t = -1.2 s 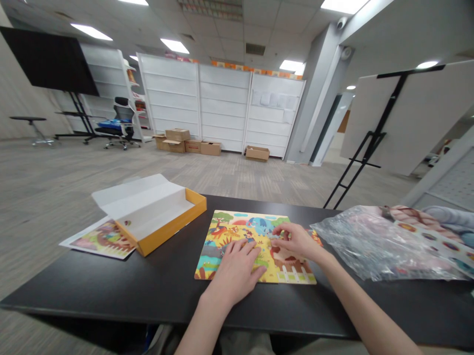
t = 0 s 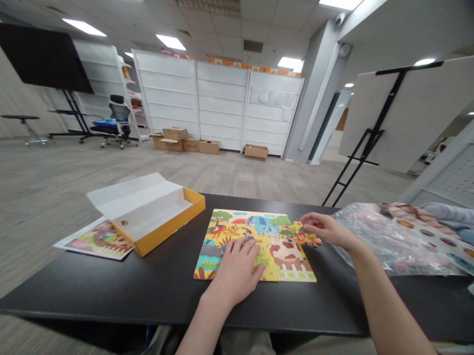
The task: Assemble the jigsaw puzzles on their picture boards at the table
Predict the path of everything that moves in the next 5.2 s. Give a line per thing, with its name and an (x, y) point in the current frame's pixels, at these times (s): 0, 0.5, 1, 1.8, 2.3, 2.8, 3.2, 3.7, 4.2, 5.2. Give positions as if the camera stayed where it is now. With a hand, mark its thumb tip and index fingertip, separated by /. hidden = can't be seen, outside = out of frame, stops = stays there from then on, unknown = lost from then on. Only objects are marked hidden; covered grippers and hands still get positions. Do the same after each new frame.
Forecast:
yellow and orange puzzle section: (307, 238) (289, 248) (284, 254) (288, 260) (295, 254) (295, 251) (293, 246) (294, 245) (293, 246) (289, 242)
right hand: (302, 228)/(299, 225) (287, 239)/(288, 235) (287, 250)/(288, 245) (284, 265)/(289, 257) (295, 251)/(299, 248) (295, 248)/(302, 243) (292, 246)/(302, 243) (292, 243)/(303, 244) (287, 240)/(298, 243) (313, 247)/(307, 232)

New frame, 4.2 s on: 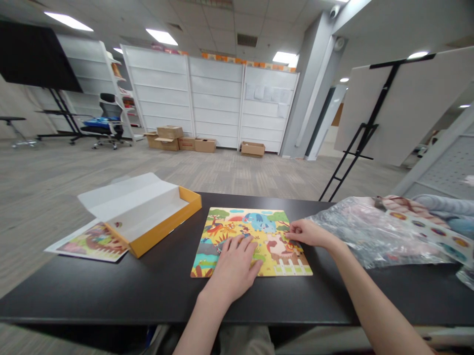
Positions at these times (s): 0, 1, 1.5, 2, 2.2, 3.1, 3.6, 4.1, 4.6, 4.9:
lion face puzzle section: hidden (304, 230) (304, 230) (280, 242) (277, 245) stops
left hand: (260, 260)/(259, 247) (260, 260)/(259, 247) (259, 260)/(259, 247) (260, 260)/(259, 246) (260, 260)/(260, 246) (277, 266)/(272, 245) stops
right hand: (284, 236)/(295, 238) (309, 241)/(304, 227) (303, 226)/(301, 220) (282, 230)/(286, 229) (276, 237)/(281, 232) (281, 239)/(280, 235) (286, 244)/(283, 239) (283, 242)/(279, 239) stops

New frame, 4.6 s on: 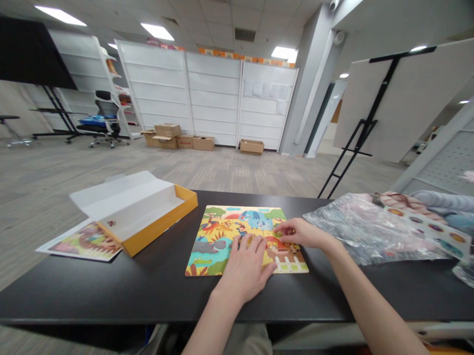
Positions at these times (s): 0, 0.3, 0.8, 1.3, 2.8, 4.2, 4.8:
orange and yellow corner puzzle section: hidden hidden hidden (298, 228) (295, 258) (296, 257) (298, 264)
left hand: (275, 263)/(269, 242) (276, 262)/(270, 244) (275, 262)/(272, 243) (274, 261)/(272, 244) (294, 281)/(290, 266) (299, 274)/(292, 261) (299, 278)/(296, 265)
right hand: (280, 240)/(274, 235) (279, 239)/(274, 235) (280, 238)/(281, 235) (290, 216)/(292, 219) (293, 259)/(301, 246) (288, 249)/(301, 247) (292, 256)/(301, 245)

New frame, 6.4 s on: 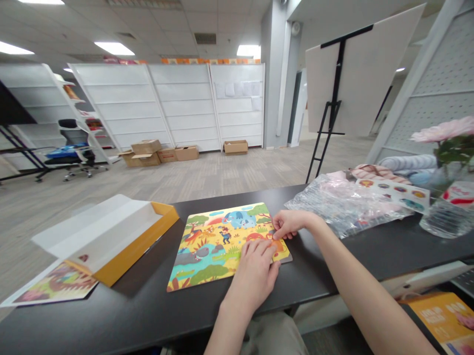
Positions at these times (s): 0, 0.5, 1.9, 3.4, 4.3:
left hand: (278, 262)/(282, 251) (279, 263)/(281, 251) (262, 265)/(261, 255) (269, 268)/(266, 258) (255, 269)/(259, 255)
right hand: (271, 244)/(280, 233) (274, 247)/(279, 232) (265, 229)/(272, 226) (266, 229)/(272, 226) (262, 225)/(272, 225)

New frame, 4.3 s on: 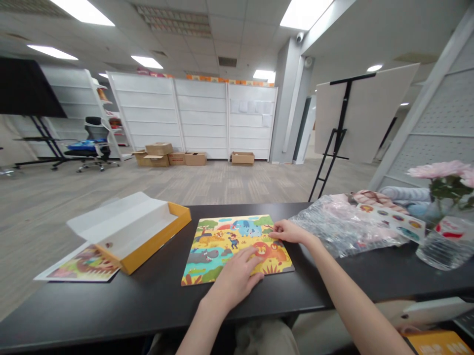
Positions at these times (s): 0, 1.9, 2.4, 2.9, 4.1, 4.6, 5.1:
clear bag of puzzle pieces: (342, 225) (342, 225) (372, 223) (360, 181) (208, 233) (207, 235) (215, 251)
empty clear plastic bag: hidden (318, 240) (318, 240) (318, 240) (325, 234) (353, 220) (348, 223)
left hand: (260, 275)/(264, 263) (190, 275)/(189, 260) (186, 284)/(190, 267) (198, 269)/(200, 260) (174, 240)/(185, 230) (169, 242)/(181, 232) (184, 248)/(183, 232)
right hand: (267, 236)/(276, 237) (381, 241)/(387, 243) (390, 207)/(393, 211) (384, 158)/(389, 158) (362, 252)/(365, 249) (376, 228)/(384, 225) unknown

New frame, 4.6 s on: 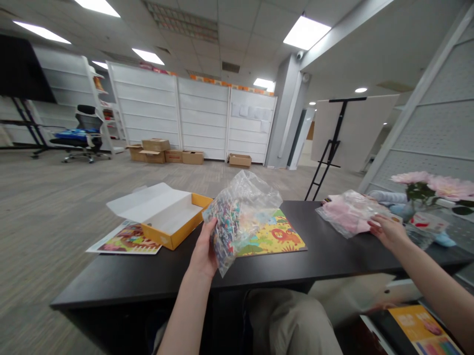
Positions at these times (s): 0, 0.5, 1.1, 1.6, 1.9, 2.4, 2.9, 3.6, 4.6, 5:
clear bag of puzzle pieces: (238, 219) (247, 231) (250, 237) (250, 241) (249, 241) (230, 238) (223, 240) (243, 245) (231, 239) (230, 242)
handful of blue and purple puzzle pieces: hidden hidden hidden hidden (260, 222) (273, 210) (272, 226) (278, 215) stops
left hand: (218, 219)/(220, 214) (232, 223)/(222, 214) (244, 226)/(227, 211) (241, 228)/(233, 221) (241, 229)/(233, 222) (221, 228)/(213, 221) (212, 232)/(207, 226) (235, 233)/(224, 224) (227, 227)/(217, 220) (226, 229)/(214, 222)

